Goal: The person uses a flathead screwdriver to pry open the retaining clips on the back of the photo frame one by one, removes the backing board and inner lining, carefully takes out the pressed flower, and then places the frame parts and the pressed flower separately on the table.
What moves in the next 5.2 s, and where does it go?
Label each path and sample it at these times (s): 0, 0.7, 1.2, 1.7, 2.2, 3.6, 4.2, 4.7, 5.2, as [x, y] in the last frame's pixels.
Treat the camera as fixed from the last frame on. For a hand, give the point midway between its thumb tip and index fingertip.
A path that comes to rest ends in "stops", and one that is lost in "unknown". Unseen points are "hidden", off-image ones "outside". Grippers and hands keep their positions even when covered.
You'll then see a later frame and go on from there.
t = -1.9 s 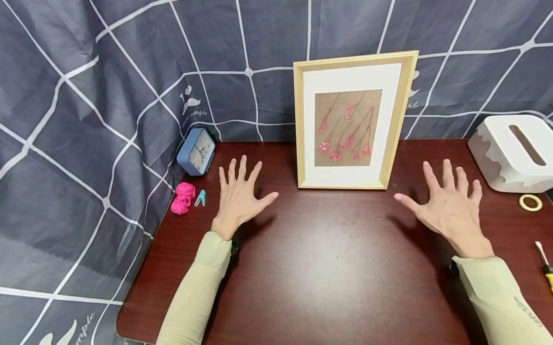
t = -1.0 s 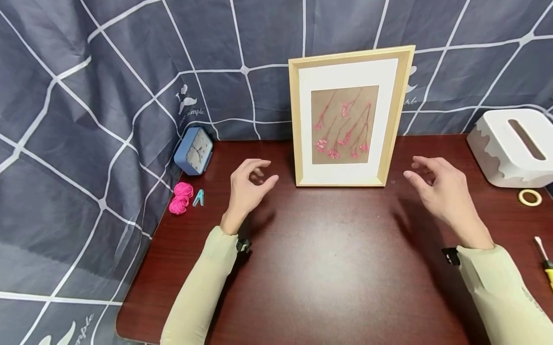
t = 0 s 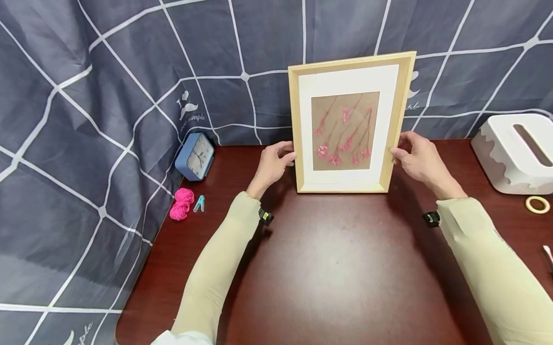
light wooden photo frame: [346, 129] [350, 137] [358, 155] [363, 208] [351, 227] [343, 224] stops
left hand: [299, 149] [295, 149] [291, 160] [296, 199] [293, 216] [298, 223] [299, 231] stops
right hand: [395, 145] [401, 158] [409, 173] [412, 208] [411, 221] [394, 233] [396, 233] [396, 235] [408, 229]

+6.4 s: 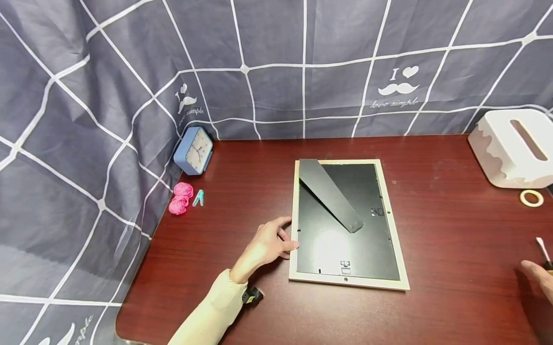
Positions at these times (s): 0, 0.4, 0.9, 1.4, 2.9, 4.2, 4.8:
yellow-handled flathead screwdriver: [547, 261] [547, 261] hidden hidden [322, 232] stops

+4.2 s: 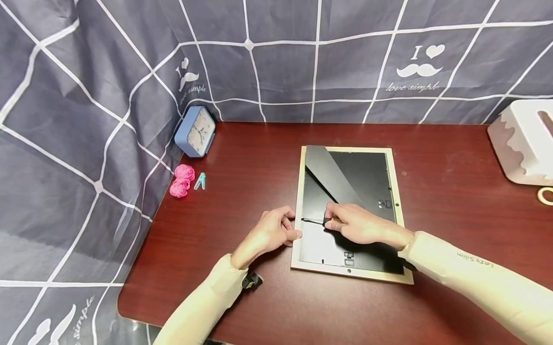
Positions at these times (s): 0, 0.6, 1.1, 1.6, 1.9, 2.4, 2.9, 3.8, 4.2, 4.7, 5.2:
light wooden photo frame: [349, 209] [349, 210] [349, 210] [349, 209] [350, 209] [349, 209] [350, 209] [349, 206] [350, 207] [357, 211] [361, 210]
yellow-handled flathead screwdriver: [323, 222] [324, 221] [323, 222] [322, 221] [323, 221] [321, 219] [324, 221] [334, 217] [330, 211] [323, 207] [317, 204]
left hand: [302, 227] [301, 227] [301, 227] [301, 228] [301, 228] [300, 228] [301, 227] [305, 193] [304, 197] [303, 204] [292, 175]
right hand: [329, 224] [330, 224] [331, 223] [329, 223] [330, 224] [327, 222] [330, 222] [336, 222] [330, 217] [327, 212] [325, 210]

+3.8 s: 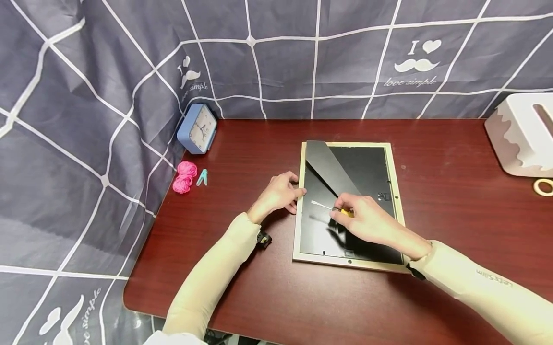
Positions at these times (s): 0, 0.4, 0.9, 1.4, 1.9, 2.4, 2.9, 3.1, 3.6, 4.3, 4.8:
light wooden photo frame: [349, 200] [350, 201] [357, 205] [361, 204] [360, 205] [360, 206] [361, 205] [365, 204] stops
yellow-handled flathead screwdriver: [334, 210] [330, 204] [324, 201] [317, 198] [311, 195] [312, 198] [316, 204] stops
left hand: [306, 187] [305, 192] [304, 199] [293, 170] [290, 172] [290, 174] [291, 182] [293, 188] stops
right hand: [337, 215] [331, 210] [328, 206] [325, 204] [319, 202] [319, 205] [325, 212] [328, 215] stops

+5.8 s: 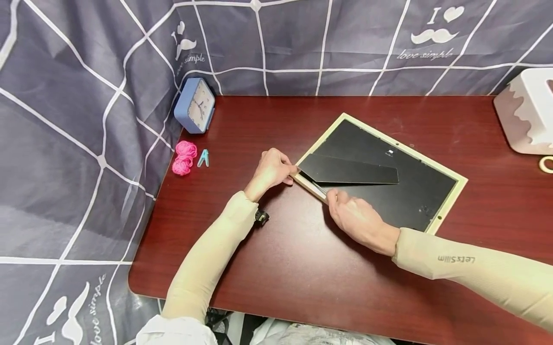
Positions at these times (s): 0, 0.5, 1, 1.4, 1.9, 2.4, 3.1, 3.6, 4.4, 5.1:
light wooden photo frame: [377, 183] [375, 179] [373, 179] [373, 183] [372, 183] [371, 183] [365, 190] [362, 189] [366, 190] [362, 183]
yellow-handled flathead screwdriver: [323, 193] [344, 193] [366, 188] [362, 172] [351, 162] [363, 167] [364, 166] [362, 171] [343, 194] [334, 191]
left hand: [300, 172] [299, 178] [298, 192] [300, 200] [310, 165] [325, 132] [313, 151] [299, 176] [311, 200] [312, 202]
right hand: [340, 198] [348, 198] [367, 194] [364, 177] [352, 167] [363, 170] [367, 171] [364, 176] [348, 193] [341, 192]

